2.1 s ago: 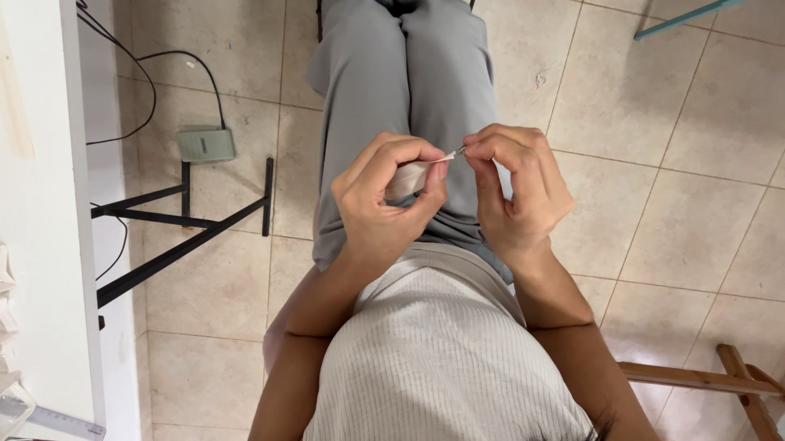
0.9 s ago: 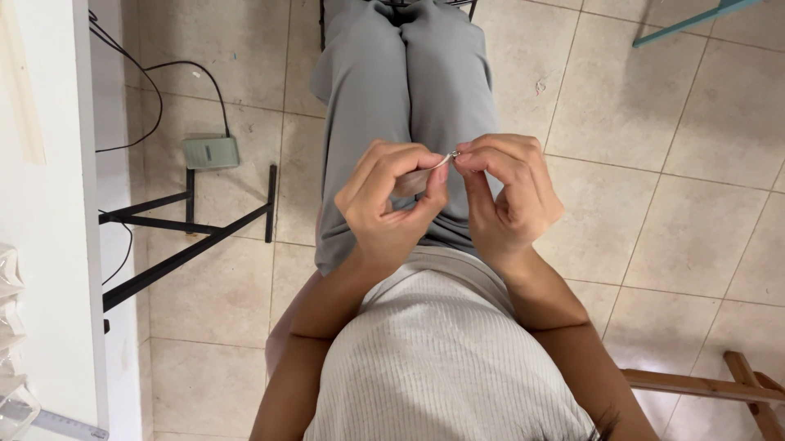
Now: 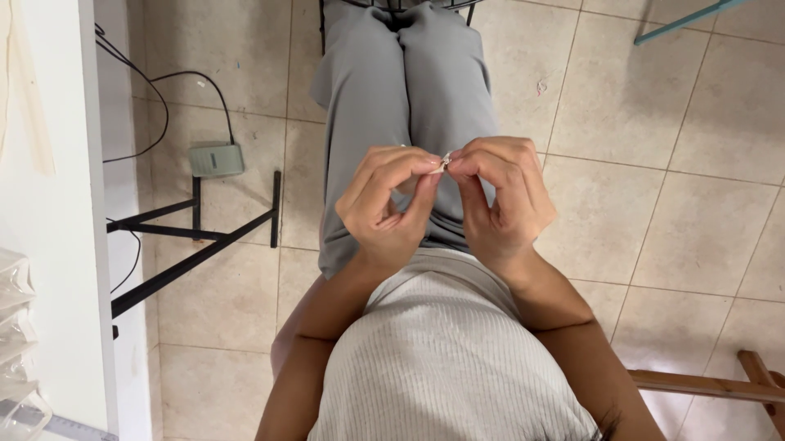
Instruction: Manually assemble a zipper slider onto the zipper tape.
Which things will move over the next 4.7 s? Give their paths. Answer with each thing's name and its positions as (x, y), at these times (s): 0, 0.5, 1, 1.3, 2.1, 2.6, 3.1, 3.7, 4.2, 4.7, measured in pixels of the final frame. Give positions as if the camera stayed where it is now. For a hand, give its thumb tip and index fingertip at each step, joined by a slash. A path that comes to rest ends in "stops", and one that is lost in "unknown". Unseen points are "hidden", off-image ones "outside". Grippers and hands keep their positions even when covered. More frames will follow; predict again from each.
white zipper tape: (418, 180) (423, 155) (432, 158) (429, 152) (435, 150) (422, 175) (423, 141) (429, 183) (432, 157) (434, 151)
small metal zipper slider: (446, 159) (437, 165) (432, 159) (438, 158) (440, 175) (433, 177) (434, 178) (434, 179) (441, 178) hidden
right hand: (449, 155)/(462, 162) (440, 170)/(454, 156) (450, 162)/(457, 158) (450, 163)/(457, 159) (449, 181)/(456, 173) (443, 181)/(449, 172) (450, 183)/(455, 173) (439, 187)/(448, 172) (442, 183)/(448, 176) (449, 191)/(449, 182)

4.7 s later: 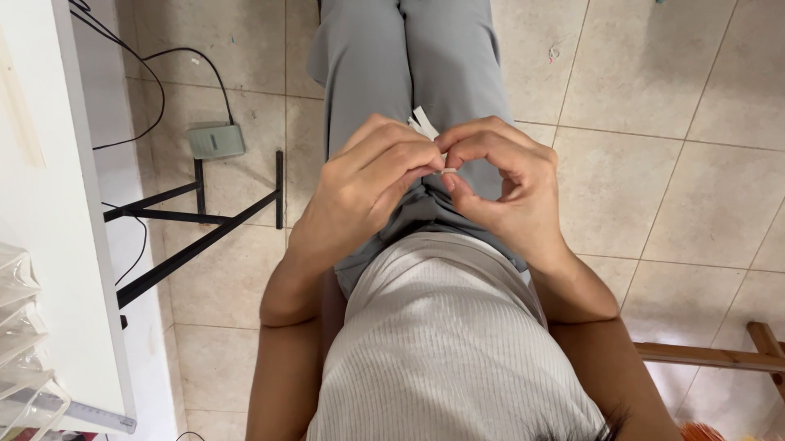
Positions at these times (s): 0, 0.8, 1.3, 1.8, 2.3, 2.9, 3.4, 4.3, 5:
white zipper tape: (433, 137) (434, 135) (430, 124) (438, 119) (438, 132) (436, 137) (435, 138) (429, 173) (438, 159)
left hand: (433, 164)/(434, 158) (431, 161)/(432, 154) (427, 158)/(427, 152) (428, 162)/(429, 154) (432, 167)/(433, 160) (431, 167)/(429, 165) (434, 168)/(433, 162) (439, 167)/(431, 171) (452, 173)/(449, 179)
right hand: (450, 180)/(450, 170) (437, 167)/(445, 159) (434, 165)/(445, 157) (435, 171)/(444, 158) (445, 174)/(452, 165) (442, 173)/(448, 165) (439, 175)/(446, 168) (449, 168)/(447, 155) (459, 176)/(468, 147)

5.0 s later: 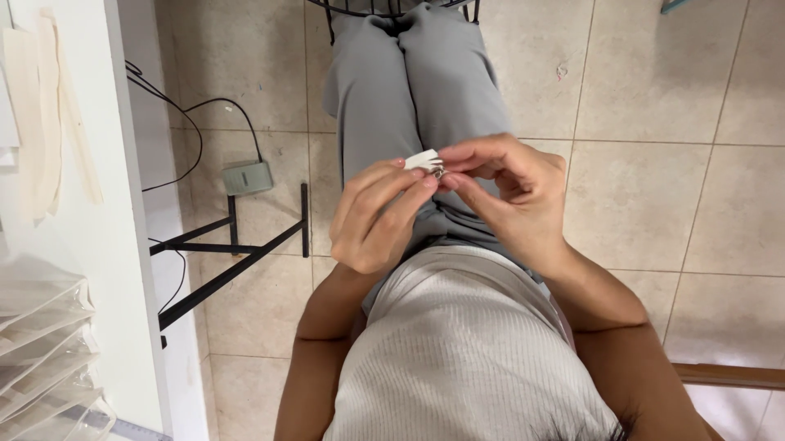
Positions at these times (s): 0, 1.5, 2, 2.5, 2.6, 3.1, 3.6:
white zipper tape: (424, 162) (468, 163) (463, 115) (443, 95) (446, 94) (447, 97) (447, 109)
small metal zipper slider: (438, 173) (460, 174) (454, 167) (454, 143) (454, 139) (454, 122) hidden
left hand: (437, 173)/(430, 177) (449, 171)/(456, 171) (444, 172)/(450, 166) (447, 114)/(446, 107) (445, 115)/(447, 106) (426, 125)/(447, 99) (458, 84)/(411, 36)
right hand: (448, 178)/(452, 150) (484, 129)/(488, 126) (492, 28)/(487, 31) unknown

